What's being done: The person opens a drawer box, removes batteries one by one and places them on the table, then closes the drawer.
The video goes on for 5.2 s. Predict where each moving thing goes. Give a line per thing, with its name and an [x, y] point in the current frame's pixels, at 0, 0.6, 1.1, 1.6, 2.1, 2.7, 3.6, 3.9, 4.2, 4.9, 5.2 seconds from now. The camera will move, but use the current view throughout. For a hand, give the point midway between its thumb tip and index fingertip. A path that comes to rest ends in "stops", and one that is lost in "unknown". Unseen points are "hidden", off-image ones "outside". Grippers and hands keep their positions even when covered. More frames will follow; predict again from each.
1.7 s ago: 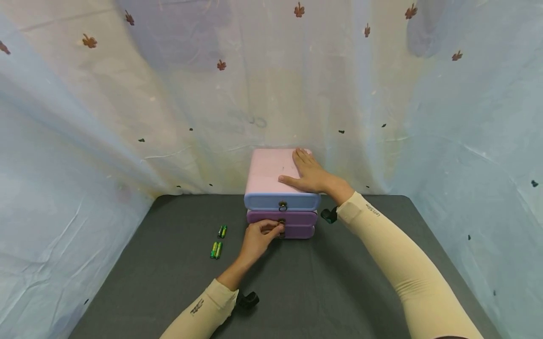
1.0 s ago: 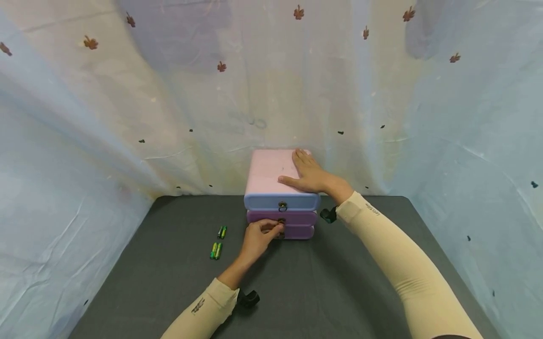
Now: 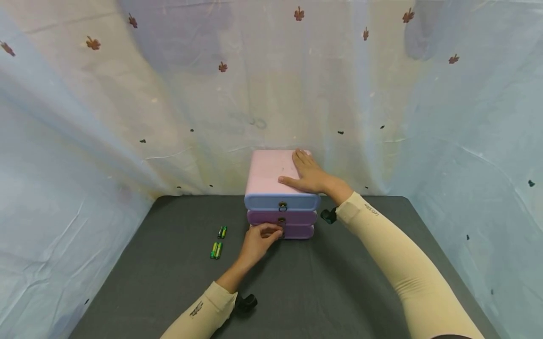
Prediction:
left hand: [278, 232] [275, 237] [274, 240] [274, 240] [277, 242] [278, 241] [280, 241] [279, 241] [279, 241] [279, 243] [278, 246]

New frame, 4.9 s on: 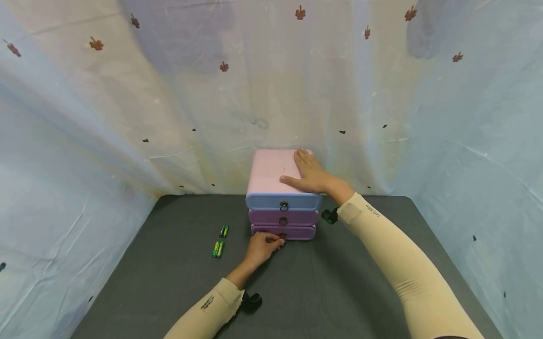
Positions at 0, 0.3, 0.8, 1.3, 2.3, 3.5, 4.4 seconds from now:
purple drawer: [287, 234] [286, 235] [286, 236] [285, 238] [284, 245] [284, 250] [284, 255]
left hand: [280, 243] [280, 245] [280, 247] [279, 252] [279, 262] [281, 276] [281, 285]

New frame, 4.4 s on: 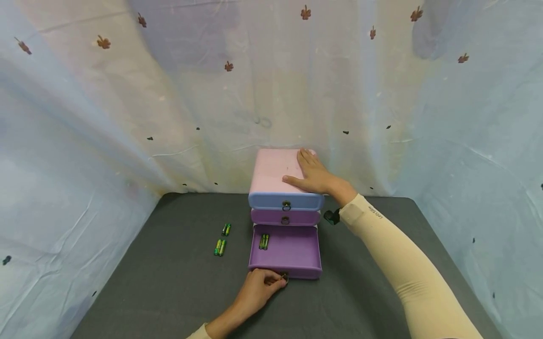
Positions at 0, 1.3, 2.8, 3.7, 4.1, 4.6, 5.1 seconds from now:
left hand: [283, 285] [284, 297] [283, 303] [273, 270] [265, 257] [262, 252] [261, 250]

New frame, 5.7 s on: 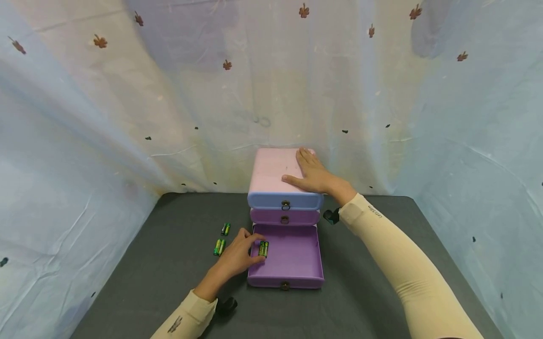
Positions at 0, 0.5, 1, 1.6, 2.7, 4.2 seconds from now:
green and yellow battery: [261, 249] [261, 249] [262, 248] [262, 249] [265, 250] [240, 254]
left hand: [262, 251] [263, 252] [263, 252] [263, 253] [261, 252] [238, 257]

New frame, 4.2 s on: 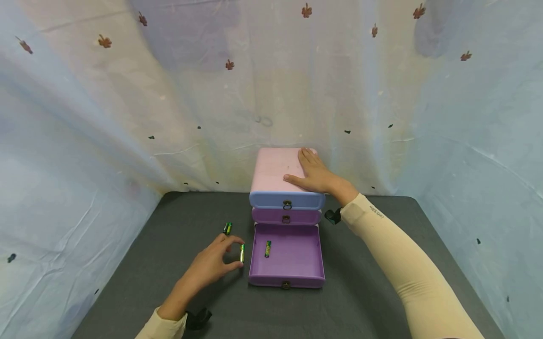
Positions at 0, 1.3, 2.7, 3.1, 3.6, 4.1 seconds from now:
green and yellow battery: [242, 253] [221, 259] [213, 266] stops
left hand: [239, 256] [218, 262] [211, 270] [211, 270] [213, 264] [228, 257]

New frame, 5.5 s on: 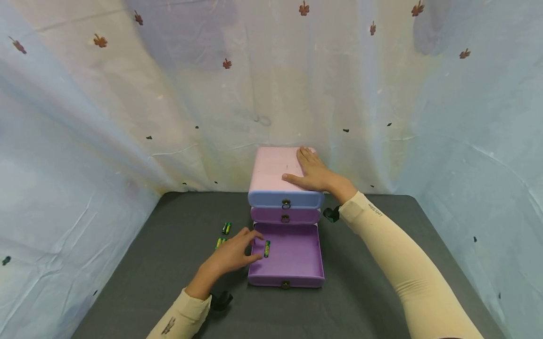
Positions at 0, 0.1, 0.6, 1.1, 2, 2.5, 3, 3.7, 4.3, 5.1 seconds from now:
green and yellow battery: [267, 249] [267, 249] [267, 249] [267, 249] [262, 248] [262, 247] [261, 245] [253, 246] [240, 248] [227, 255]
left hand: [259, 250] [260, 250] [262, 250] [263, 251] [261, 249] [260, 249] [259, 248] [252, 247] [238, 251] [225, 258]

